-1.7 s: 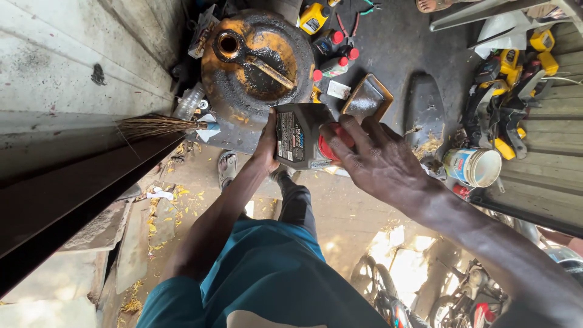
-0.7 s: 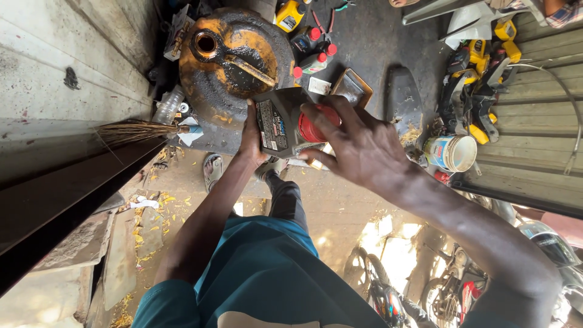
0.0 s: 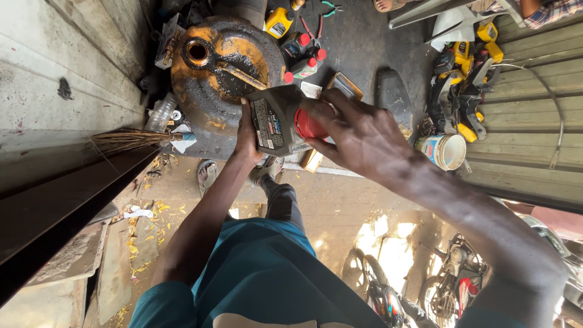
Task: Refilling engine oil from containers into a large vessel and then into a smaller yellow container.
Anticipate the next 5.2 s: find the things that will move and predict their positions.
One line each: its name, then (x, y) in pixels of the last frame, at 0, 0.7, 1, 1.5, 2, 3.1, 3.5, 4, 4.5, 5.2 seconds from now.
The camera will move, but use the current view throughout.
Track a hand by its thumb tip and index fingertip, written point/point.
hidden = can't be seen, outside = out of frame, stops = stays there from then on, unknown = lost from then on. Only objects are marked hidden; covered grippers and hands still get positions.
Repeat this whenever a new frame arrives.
dark grey oil bottle: (278, 119) (281, 113) (280, 114) (276, 112) (251, 119) (246, 127) (247, 129) (245, 130) (244, 127) (249, 125)
red bottle cap: (313, 119) (317, 116) (319, 116) (365, 93) (337, 145) (316, 117) (319, 130) (325, 124) (323, 121) (345, 136)
left hand: (243, 103)/(270, 101) (244, 95)/(269, 95) (246, 95)/(271, 95) (237, 96)/(262, 93) (211, 101)/(243, 93) (212, 106)/(246, 98) (212, 106)/(246, 99) (210, 108)/(240, 100) (201, 108)/(229, 97) (207, 107)/(236, 98)
right hand: (312, 139)/(309, 102) (325, 137)/(299, 123) (312, 136)/(312, 94) (348, 111)/(351, 85) (319, 139)/(323, 126) (328, 130)/(291, 128) (316, 132)/(294, 126) (305, 133)/(297, 120) (306, 123)/(301, 113) (304, 160)/(291, 132)

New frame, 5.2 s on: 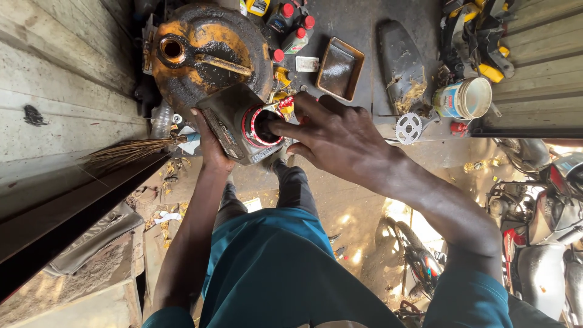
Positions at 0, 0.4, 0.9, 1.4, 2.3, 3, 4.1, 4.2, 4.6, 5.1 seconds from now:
dark grey oil bottle: (239, 123) (239, 115) (256, 100) (253, 101) (255, 101) (255, 97) (256, 99) (257, 99) (259, 100) (266, 105)
red bottle cap: (323, 120) (338, 128) (368, 103) (369, 101) (333, 79) (282, 88) (296, 100) (297, 101) (298, 102) (303, 107)
left hand: (192, 113)/(221, 98) (195, 108)/(224, 92) (210, 96)/(237, 81) (208, 97)/(236, 79) (207, 98)/(235, 81) (215, 92)/(241, 78) (220, 90)/(250, 78) (222, 89)/(251, 76) (224, 87)/(256, 77) (229, 91)/(260, 81)
right hand: (289, 152)/(269, 126) (310, 136)/(289, 113) (337, 114)/(307, 82) (336, 112)/(309, 78) (321, 55)/(334, 32) (261, 107)/(282, 65) (278, 135)/(300, 55) (290, 139)/(303, 67) (290, 145)/(319, 67) (299, 148)/(333, 59)

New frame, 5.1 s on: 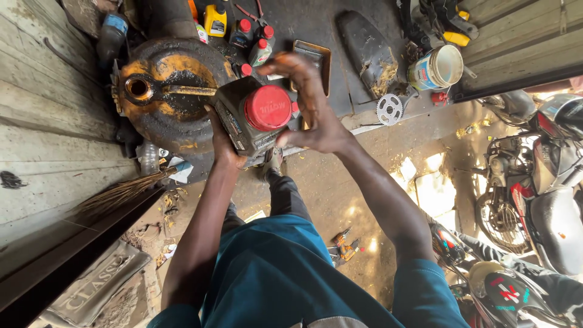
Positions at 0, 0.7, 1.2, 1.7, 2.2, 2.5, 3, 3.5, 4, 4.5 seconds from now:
dark grey oil bottle: (244, 116) (225, 118) (215, 124) (233, 152) (246, 146) (259, 128) (275, 139) (282, 157) (279, 155) (272, 145)
red bottle cap: (269, 108) (264, 96) (273, 104) (283, 143) (282, 133) (305, 116) (323, 127) (322, 150) (326, 146) (321, 132)
left hand: (205, 110)/(233, 94) (218, 100)/(242, 82) (207, 103)/(213, 87) (242, 120)/(260, 117) (220, 118)/(250, 113) (229, 116)/(250, 110) (251, 122)/(272, 120) (260, 124)/(286, 125) (262, 122)/(286, 127) (248, 122)/(269, 121)
right hand: (275, 147)/(285, 56) (246, 124)/(259, 64) (251, 123)/(256, 81) (264, 169)/(252, 133) (275, 170)/(265, 110) (283, 118)/(300, 91) (300, 135)/(311, 110) (312, 170)/(303, 140) (315, 173)/(307, 130) (311, 156)/(315, 117)

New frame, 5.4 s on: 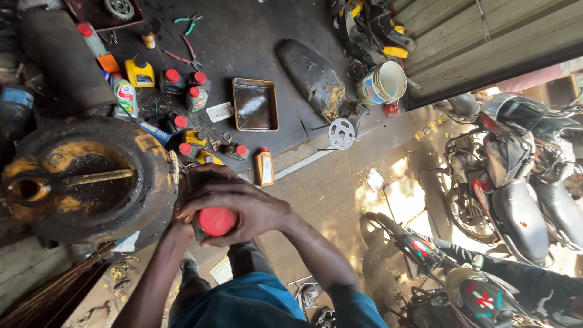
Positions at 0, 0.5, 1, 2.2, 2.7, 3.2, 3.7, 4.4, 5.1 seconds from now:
dark grey oil bottle: (206, 205) (207, 204) (198, 187) (171, 197) (175, 196) (192, 184) (214, 83) (225, 112) (218, 112)
red bottle cap: (218, 220) (213, 218) (201, 207) (188, 202) (189, 202) (201, 170) (230, 82) (232, 114) (225, 109)
black bottle cap: (209, 160) (209, 160) (209, 160) (209, 160) (209, 160) (209, 160) (209, 160) (209, 160) (223, 162)
left hand: (180, 177)/(207, 169) (185, 177)/(206, 172) (172, 181)/(206, 169) (164, 201)/(171, 196) (165, 205)/(183, 191) (160, 198)/(181, 177) (217, 186)/(216, 180) (218, 235)/(216, 231) (225, 231)/(220, 227)
right hand: (208, 247)/(186, 215) (219, 243)/(201, 188) (188, 215)/(200, 183) (154, 233)/(186, 195) (167, 247)/(169, 198) (207, 226)/(214, 174) (252, 139)/(263, 114) (244, 138)/(240, 124) (228, 185)/(228, 166)

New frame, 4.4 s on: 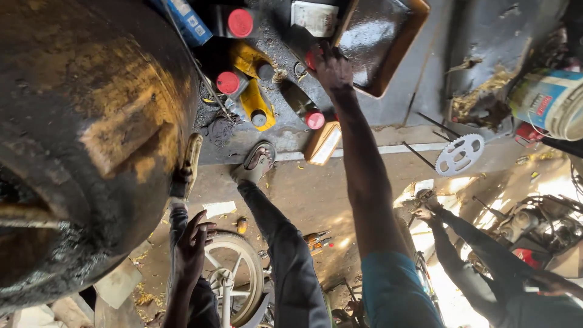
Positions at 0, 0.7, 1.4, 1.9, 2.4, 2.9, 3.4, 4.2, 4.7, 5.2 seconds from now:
dark grey oil bottle: (302, 46) (284, 46) stops
red bottle cap: (313, 59) (299, 51) stops
yellow oil bottle: (256, 105) (248, 99) (269, 160) outside hidden outside outside outside outside outside
black bottle cap: (259, 118) (255, 116) (293, 191) hidden hidden hidden hidden hidden hidden hidden
left hand: (203, 226)/(204, 212) (215, 222)/(211, 206) (217, 218)/(210, 200) (135, 247)/(194, 186) outside/(29, 235) outside outside outside outside outside
right hand: (307, 69)/(314, 43) (251, 123)/(263, 97) (282, 174)/(299, 155) outside unknown

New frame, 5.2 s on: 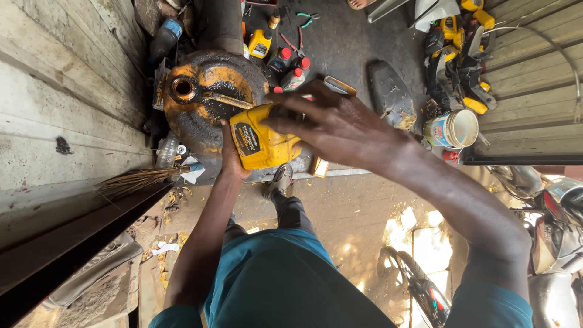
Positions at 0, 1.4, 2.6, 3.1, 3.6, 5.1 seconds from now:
yellow oil bottle: (263, 137) (253, 146) (225, 163) (212, 151) (206, 132) (208, 128)
black bottle cap: (283, 118) (322, 123) hidden hidden hidden hidden
left hand: (222, 123)/(251, 114) (211, 126)/(242, 114) (187, 167)/(208, 148) (184, 162)/(197, 144) (179, 145)/(194, 130) (176, 143)/(188, 140)
right hand: (300, 138)/(266, 124) (315, 135)/(305, 115) (226, 185)/(251, 162) (218, 166)/(236, 146) (213, 150)/(229, 132) (216, 135)/(232, 124)

